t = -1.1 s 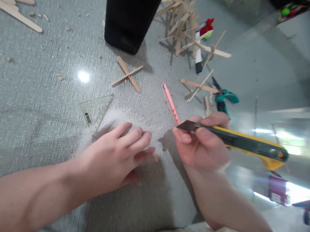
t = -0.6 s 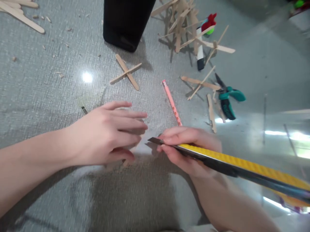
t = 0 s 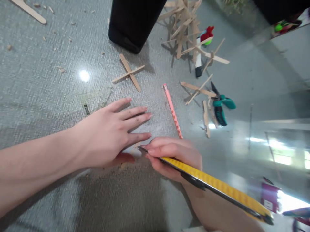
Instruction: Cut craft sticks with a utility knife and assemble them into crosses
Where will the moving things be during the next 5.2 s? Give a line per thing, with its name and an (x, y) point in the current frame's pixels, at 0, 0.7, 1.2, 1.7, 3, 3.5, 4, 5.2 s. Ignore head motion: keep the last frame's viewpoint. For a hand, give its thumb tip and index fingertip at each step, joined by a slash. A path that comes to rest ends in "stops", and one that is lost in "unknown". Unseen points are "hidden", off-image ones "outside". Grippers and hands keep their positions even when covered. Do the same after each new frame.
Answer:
yellow utility knife: (208, 182) (203, 185) (196, 189) (197, 191) (193, 187) (187, 191) (193, 188) (190, 194)
left hand: (137, 160)/(151, 137) (136, 158)/(150, 137) (136, 158)/(150, 136) (138, 158)/(150, 136) (137, 157)/(151, 138) (141, 154)/(150, 137) stops
right hand: (150, 156)/(149, 158) (148, 157)/(146, 159) (147, 157)/(143, 161) (146, 158)/(145, 167) (148, 157)/(145, 161) (145, 157)/(146, 167) (147, 156)/(147, 160) (146, 159)/(142, 165)

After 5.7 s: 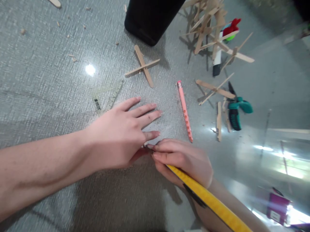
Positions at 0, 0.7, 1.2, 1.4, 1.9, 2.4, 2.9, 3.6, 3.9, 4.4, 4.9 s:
yellow utility knife: (203, 195) (230, 181) (242, 172) (248, 172) (237, 183) (211, 188) (205, 189) (192, 192) (190, 194) (189, 192) (188, 191)
slotted wooden craft stick: (144, 146) (142, 141) (141, 137) (148, 121) (143, 143) (141, 144) stops
left hand: (149, 152)/(158, 135) (145, 143)/(157, 129) (137, 124)/(138, 132) (141, 127)/(138, 131) (137, 152)/(160, 134) (142, 154)/(155, 133) (141, 152)/(154, 133) stops
right hand: (153, 156)/(151, 162) (166, 153)/(172, 154) (175, 145)/(184, 143) (179, 143)/(189, 141) (167, 154)/(173, 157) (157, 154)/(157, 157) (154, 155)/(151, 156) (151, 156)/(150, 165) (149, 152)/(170, 182) unknown

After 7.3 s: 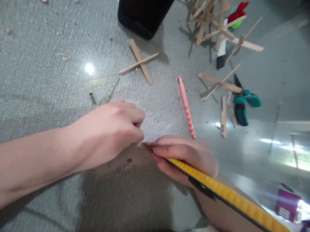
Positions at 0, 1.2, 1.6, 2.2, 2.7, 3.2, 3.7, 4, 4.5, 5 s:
yellow utility knife: (208, 185) (203, 190) (194, 195) (198, 195) (196, 203) (214, 205) (235, 209) hidden (250, 123) (214, 126)
slotted wooden craft stick: (142, 144) (142, 145) (142, 146) (143, 146) (143, 147) (143, 148) (143, 147) (166, 171) (189, 176) (171, 181)
left hand: (139, 136)/(129, 146) (134, 144)/(129, 144) (133, 142)/(128, 145) (137, 143)/(132, 144) (135, 141)/(131, 142) (135, 138)/(131, 141) (140, 138)/(133, 140) (156, 186)/(143, 176) (153, 190)/(161, 202) (147, 172)/(160, 179)
right hand: (154, 155)/(153, 157) (152, 157)/(149, 157) (153, 158)/(148, 161) (154, 158)/(150, 160) (151, 159)/(147, 162) unknown

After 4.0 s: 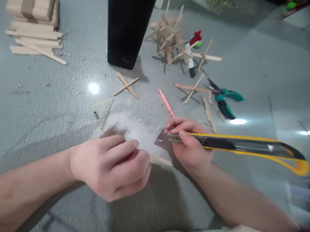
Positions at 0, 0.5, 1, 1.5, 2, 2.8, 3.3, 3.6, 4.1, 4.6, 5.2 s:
yellow utility knife: (232, 144) (171, 119) (160, 119) (162, 130) stops
slotted wooden craft stick: (151, 159) (159, 156) (154, 164) (150, 156) (143, 143) (88, 82) (40, 59) (114, 105) (123, 120) (135, 128) (150, 149)
plain wooden craft stick: hidden hidden hidden hidden hidden hidden hidden (126, 120) (181, 150) (153, 161) (156, 170)
craft stick cross: (127, 86) (127, 86) (127, 86) (121, 85) (127, 88) (131, 88) (131, 86) (134, 83) stops
left hand: (143, 167)/(137, 165) (136, 164)/(142, 172) (137, 160)/(147, 164) (147, 164)/(140, 162) (154, 162)/(137, 151) (103, 85)/(99, 82) (49, 62)/(43, 53) (114, 110)/(111, 102) (136, 135)/(136, 135) (142, 146)/(149, 131) (131, 162)/(160, 144)
right hand: (176, 131)/(173, 135) (148, 141)/(157, 133) (166, 129)/(169, 124) (130, 90)/(126, 82) (135, 89)/(120, 72) (135, 97)/(130, 87) (136, 89)/(125, 77) (129, 128)/(123, 110) (199, 167)/(193, 159) (165, 178)/(155, 172) (151, 179)/(142, 182)

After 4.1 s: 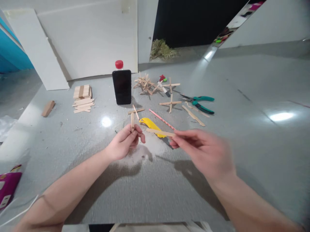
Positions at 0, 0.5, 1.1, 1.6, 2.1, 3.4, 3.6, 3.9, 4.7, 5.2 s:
slotted wooden craft stick: (133, 126) (139, 128) (151, 139) (139, 135) (146, 135) (162, 158) (162, 159) (161, 157) (157, 154) (158, 154)
plain wooden craft stick: (162, 133) (151, 140) (154, 145) (148, 145) (162, 135) (188, 181) (189, 181) (188, 179) (182, 174) (181, 172)
left hand: (139, 130)/(141, 133) (143, 134)/(146, 129) (143, 150)/(153, 134) (137, 136)/(135, 131) (149, 140)/(143, 140) (153, 167)/(162, 167) (154, 167)/(161, 169) (153, 165)/(158, 167) (151, 153)/(156, 153) (151, 155)/(158, 155)
right hand: (172, 138)/(170, 136) (159, 148)/(153, 144) (153, 150)/(149, 153) (151, 151)/(146, 152) (164, 142)/(162, 146) (169, 163)/(164, 164) (170, 161)/(164, 164) (169, 160)/(163, 163) (167, 156)/(161, 160) (165, 156)/(161, 158)

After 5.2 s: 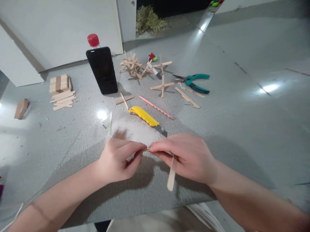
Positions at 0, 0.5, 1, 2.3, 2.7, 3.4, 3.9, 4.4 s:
slotted wooden craft stick: (147, 149) (148, 150) (144, 142) (155, 162) (157, 165) (158, 168) (151, 149) (151, 152)
plain wooden craft stick: (173, 168) (173, 166) (171, 133) (158, 155) (157, 158) (153, 143) (175, 138) (182, 154)
left hand: (140, 151)/(148, 150) (142, 150)/(148, 150) (143, 145)/(143, 144) (150, 160)/(155, 162) (148, 162)/(157, 165) (148, 163)/(156, 167) (149, 155)/(151, 151) (146, 155)/(149, 154)
right hand: (155, 151)/(151, 154) (155, 148)/(151, 152) (176, 129)/(167, 132) (155, 156)/(150, 154) (156, 162)/(149, 159) (157, 142)/(152, 144) (169, 147)/(161, 139) (159, 153)/(159, 151)

